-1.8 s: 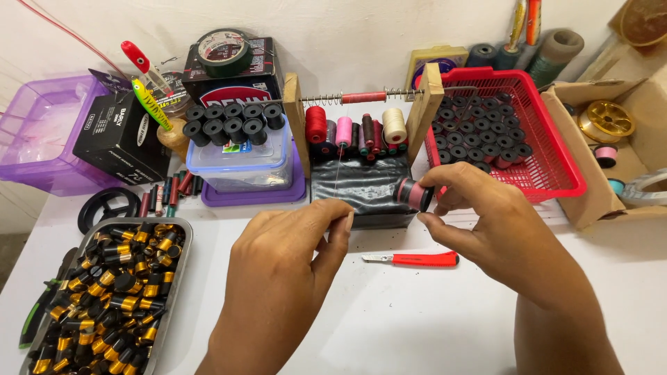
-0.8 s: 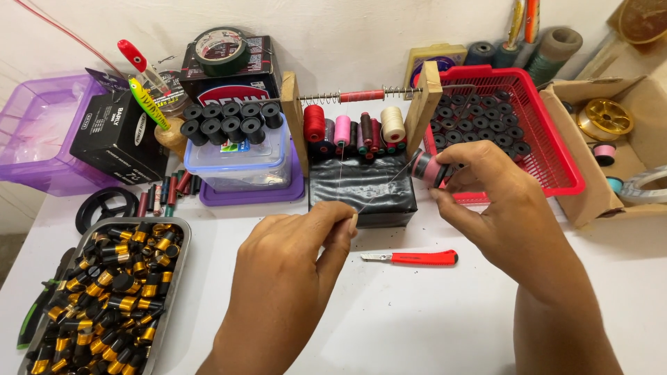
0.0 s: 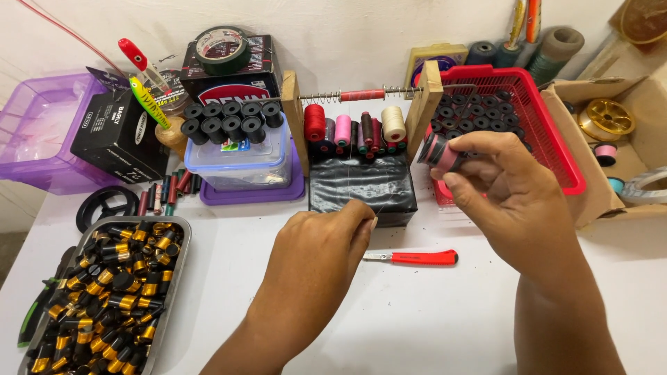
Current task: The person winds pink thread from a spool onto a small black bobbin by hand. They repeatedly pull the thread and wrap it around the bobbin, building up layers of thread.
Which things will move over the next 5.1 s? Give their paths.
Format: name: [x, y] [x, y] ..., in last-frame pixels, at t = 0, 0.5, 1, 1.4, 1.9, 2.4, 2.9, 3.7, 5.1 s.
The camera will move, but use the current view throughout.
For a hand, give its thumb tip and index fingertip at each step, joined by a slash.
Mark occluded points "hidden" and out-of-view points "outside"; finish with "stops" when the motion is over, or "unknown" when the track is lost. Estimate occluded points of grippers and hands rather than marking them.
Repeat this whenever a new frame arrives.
small black bobbin with pink thread: [441, 154] [438, 157] [427, 181] [408, 215] [398, 251] [416, 186] [430, 169] [429, 177] [408, 231]
left hand: [368, 223]/[362, 231] [377, 219]/[370, 226] [380, 208]/[373, 214] [373, 198]/[370, 198] [324, 177]/[324, 165] [340, 234]/[335, 234] [351, 233]/[342, 241] [372, 214]/[365, 222] [347, 194]/[345, 195]
right hand: [449, 180]/[454, 151] [445, 180]/[450, 150] [440, 180]/[429, 178] [432, 218]/[414, 206] [417, 272]/[404, 249] [421, 213]/[423, 184] [432, 198]/[442, 165] [447, 185]/[441, 170] [420, 255]/[413, 228]

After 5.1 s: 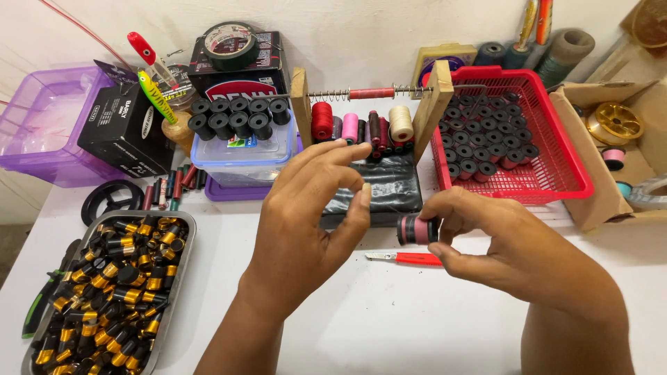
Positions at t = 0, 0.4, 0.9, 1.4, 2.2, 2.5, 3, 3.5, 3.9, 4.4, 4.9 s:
small black bobbin with pink thread: [419, 230] [426, 200] [443, 176] [455, 166] [463, 157] [460, 165] [445, 186] [429, 227] [420, 219] [434, 192] [436, 188]
left hand: [364, 191]/[361, 192] [362, 224]/[357, 235] [372, 227]/[360, 240] [391, 230]/[380, 237] [406, 215]/[397, 226] [408, 212]/[400, 220] [410, 206]/[405, 208] [397, 198]/[399, 197] [391, 201]/[390, 195] [399, 213]/[401, 206] [412, 217]/[409, 201]
right hand: [431, 254]/[424, 228] [438, 223]/[433, 200] [450, 204]/[452, 173] [462, 191]/[470, 160] [468, 185]/[480, 148] [471, 182]/[471, 155] [460, 184]/[446, 182] [447, 235]/[429, 220] [434, 244]/[426, 217] [440, 221]/[439, 186] [442, 217]/[444, 181]

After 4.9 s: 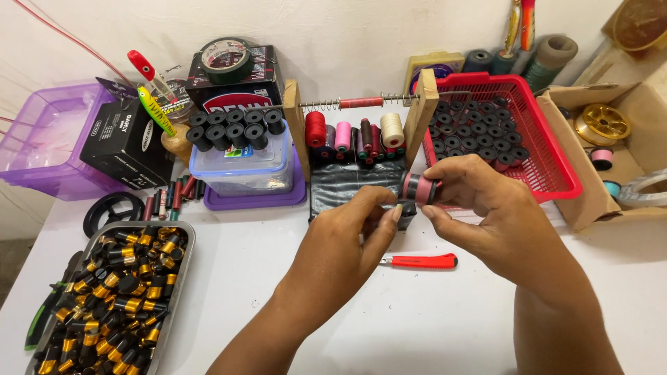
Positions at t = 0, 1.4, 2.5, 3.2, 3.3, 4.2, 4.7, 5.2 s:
small black bobbin with pink thread: [419, 189] [415, 183] [420, 171] [423, 172] stops
left hand: [396, 217]/[394, 202] [399, 225]/[399, 178] [405, 226]/[404, 172] [408, 230]/[406, 169] [407, 228]/[405, 167] [409, 231]/[408, 167] [406, 228]/[408, 167] [413, 235]/[410, 163]
right hand: [426, 216]/[426, 182] [400, 197]/[403, 171] [432, 176]/[419, 158] [418, 191]/[420, 159] [417, 190]/[420, 159] [416, 193]/[418, 161] [434, 180]/[427, 146] [417, 189]/[426, 159]

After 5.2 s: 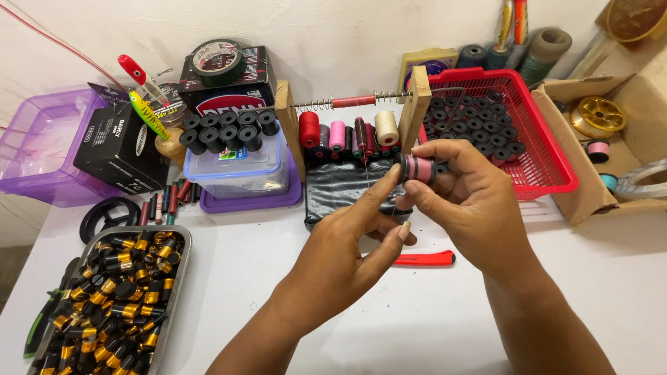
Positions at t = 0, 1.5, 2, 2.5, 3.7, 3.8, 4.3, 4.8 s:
small black bobbin with pink thread: [417, 170] [419, 168] [425, 169] [420, 166] [424, 167] [423, 168] [428, 161] [428, 161]
left hand: [406, 235]/[401, 163] [412, 236]/[406, 162] [414, 244]/[406, 164] [411, 239]/[401, 161] [411, 241]/[402, 161] [414, 247]/[403, 164] [420, 242]/[407, 161] [422, 247]/[411, 164]
right hand: [409, 188]/[417, 158] [432, 169]/[429, 152] [417, 186]/[422, 158] [436, 166]/[425, 151] [419, 188]/[424, 151] [419, 185]/[425, 151] [435, 164]/[433, 149] [425, 176]/[432, 149]

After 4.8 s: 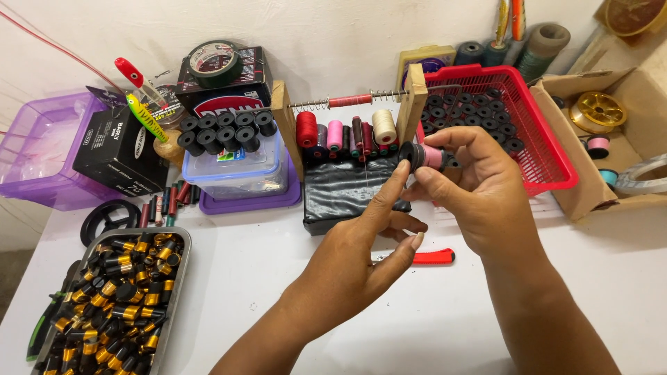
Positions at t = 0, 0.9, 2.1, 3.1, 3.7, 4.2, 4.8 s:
right hand: [420, 173]/[427, 146] [440, 154]/[426, 146] [418, 175]/[427, 146] [422, 170]/[426, 148] [440, 157]/[424, 144] [432, 170]/[421, 145] [422, 176]/[425, 146]

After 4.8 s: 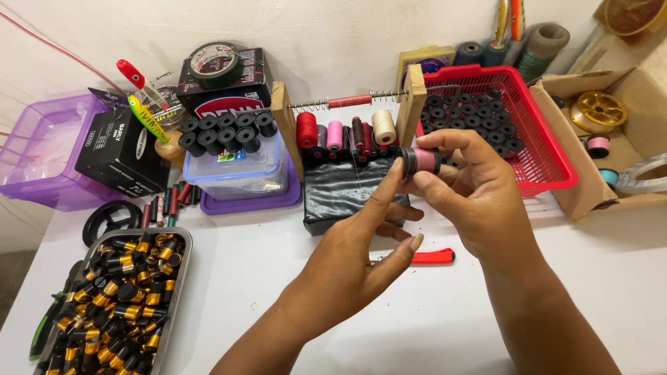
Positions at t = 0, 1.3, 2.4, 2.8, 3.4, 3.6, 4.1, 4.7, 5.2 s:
small black bobbin with pink thread: [419, 161] [430, 150] [431, 160] [406, 224] [383, 256] [385, 226] [408, 184] [428, 175] [414, 213]
left hand: [418, 247]/[400, 160] [423, 250]/[410, 166] [382, 200]/[391, 194] [364, 193]/[378, 183] [316, 198]/[315, 200] [318, 219]/[316, 221] [347, 240]/[341, 245] [369, 221]/[367, 223] [367, 207]/[369, 201]
right hand: [420, 177]/[423, 146] [430, 163]/[438, 138] [450, 164]/[437, 145] [430, 229]/[406, 207] [395, 272]/[380, 259] [393, 246]/[384, 232] [414, 209]/[415, 184] [446, 194]/[448, 167] [439, 222]/[424, 200]

